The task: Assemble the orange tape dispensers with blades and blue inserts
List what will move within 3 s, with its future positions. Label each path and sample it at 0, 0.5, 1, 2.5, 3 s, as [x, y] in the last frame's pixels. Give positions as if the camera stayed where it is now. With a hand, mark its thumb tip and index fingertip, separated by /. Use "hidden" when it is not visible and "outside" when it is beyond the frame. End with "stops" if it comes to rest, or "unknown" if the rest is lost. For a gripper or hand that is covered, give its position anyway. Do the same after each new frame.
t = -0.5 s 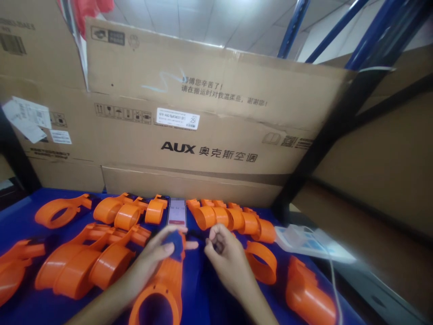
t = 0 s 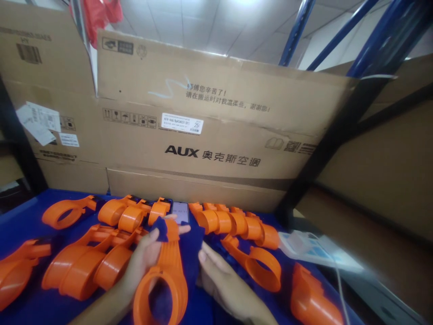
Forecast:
orange tape dispenser: [162, 280] [173, 273] [192, 252] [182, 233] [198, 238]
small blue insert: [160, 228] [165, 232] [173, 238] hidden hidden
blue plastic guard: [192, 250] [201, 240] [201, 234] [197, 248] [208, 229]
left hand: [163, 225]/[179, 216] [165, 232]/[175, 214] [178, 239]/[171, 215] [177, 239]/[170, 222] [186, 259]/[181, 220]
right hand: [201, 250]/[189, 236] [208, 238]/[201, 223] [207, 242]/[205, 225] [196, 255]/[199, 229] [211, 244]/[213, 220]

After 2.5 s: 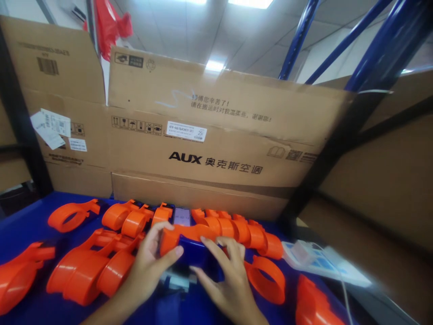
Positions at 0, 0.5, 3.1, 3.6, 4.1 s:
orange tape dispenser: [186, 239] [202, 244] [84, 220] stops
orange tape dispenser: [68, 265] [68, 265] [69, 262] [174, 276] [197, 269]
blue plastic guard: [200, 255] [211, 236] hidden hidden hidden
left hand: [180, 245]/[173, 227] [189, 266]/[184, 226] [48, 271]/[93, 239] [153, 307]/[189, 274] [195, 244]/[199, 225]
right hand: [198, 263]/[202, 235] [214, 251]/[216, 227] [217, 248]/[207, 252] [211, 243]/[203, 226] [215, 235]/[216, 226]

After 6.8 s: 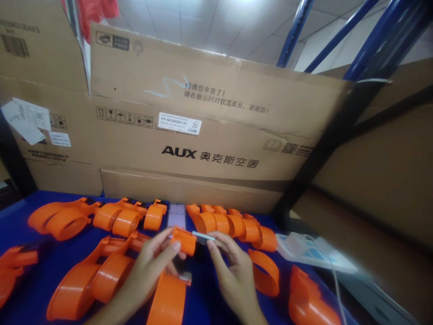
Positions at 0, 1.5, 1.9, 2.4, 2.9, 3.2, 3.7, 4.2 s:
orange tape dispenser: [170, 287] [169, 286] [170, 289] [171, 286] [176, 291] [183, 294] [175, 291] [173, 293]
metal blade: [204, 237] [181, 223] [182, 227] [182, 226] [185, 232] [190, 237] [183, 234] [182, 233]
black plastic blade cover: hidden hidden hidden [209, 244] [197, 241] [192, 245] [182, 241] [181, 240]
left hand: [179, 238]/[178, 227] [176, 234]/[174, 221] [178, 237]/[175, 224] [176, 236]/[173, 222] [184, 246]/[180, 228] [190, 258]/[186, 235] [186, 251]/[182, 236] [185, 251]/[179, 235]
right hand: [208, 242]/[208, 237] [208, 247]/[198, 229] [205, 265]/[194, 242] [208, 247]/[204, 234] [204, 252]/[198, 239] [203, 254]/[195, 242] [214, 244]/[207, 233] [214, 256]/[208, 254]

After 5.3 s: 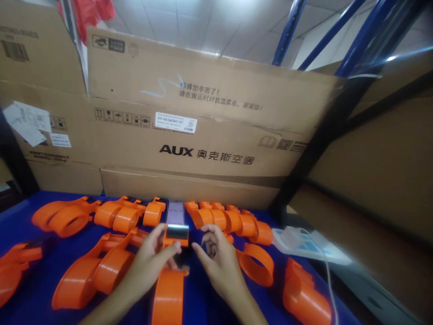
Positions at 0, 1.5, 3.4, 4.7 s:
orange tape dispenser: [170, 283] [172, 284] [153, 280] [192, 257]
small blue insert: [209, 246] [185, 243] [153, 221] [173, 238]
blue plastic guard: hidden hidden [189, 256] [195, 237]
left hand: [180, 240]/[176, 229] [179, 237]/[179, 229] [152, 215]/[170, 213] [177, 237]/[173, 218]
right hand: [197, 242]/[200, 229] [194, 251]/[187, 241] [194, 242]/[191, 239] [197, 245]/[195, 228]

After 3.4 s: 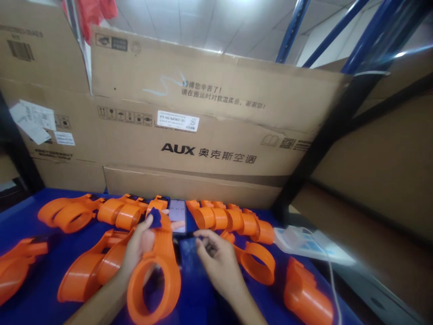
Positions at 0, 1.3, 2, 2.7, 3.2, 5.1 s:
orange tape dispenser: [155, 275] [194, 253] [184, 246] [182, 231] [189, 247] [59, 260]
small blue insert: [155, 218] [175, 234] [168, 241] hidden hidden hidden
blue plastic guard: [191, 253] [197, 234] [199, 243] [193, 246] [201, 229] hidden
left hand: [155, 212]/[172, 210] [179, 233]/[175, 215] [171, 240]/[171, 212] [175, 234]/[169, 218] [187, 257]/[185, 222] [71, 268]/[76, 228]
right hand: [195, 238]/[192, 236] [198, 242]/[197, 224] [193, 250]/[198, 222] [190, 252]/[194, 226] [211, 240]/[202, 218] [213, 245]/[191, 251]

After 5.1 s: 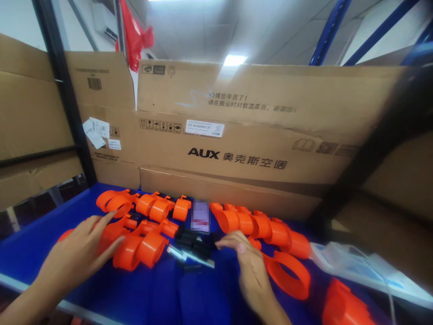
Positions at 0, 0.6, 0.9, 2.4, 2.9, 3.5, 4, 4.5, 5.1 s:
orange tape dispenser: [130, 248] [128, 234] [178, 246] [187, 251] [195, 261] [199, 264] [200, 267] [199, 263] [202, 268]
metal blade: hidden hidden hidden hidden [226, 233] [229, 227] [227, 230] [220, 221] [212, 223]
left hand: [120, 244]/[124, 214] [120, 243]/[142, 222] [163, 262]/[192, 245] [193, 217]/[191, 214] [200, 222]/[197, 217] [206, 226]/[201, 220] [207, 231]/[205, 223] [202, 226]/[199, 218] [208, 233]/[206, 227]
right hand: [239, 242]/[217, 246] [242, 243]/[220, 247] [230, 236]/[222, 223] [219, 257]/[216, 261] [235, 230]/[233, 224] [235, 231]/[235, 226] [233, 235]/[230, 230] [234, 232]/[230, 225] [225, 237]/[219, 233]

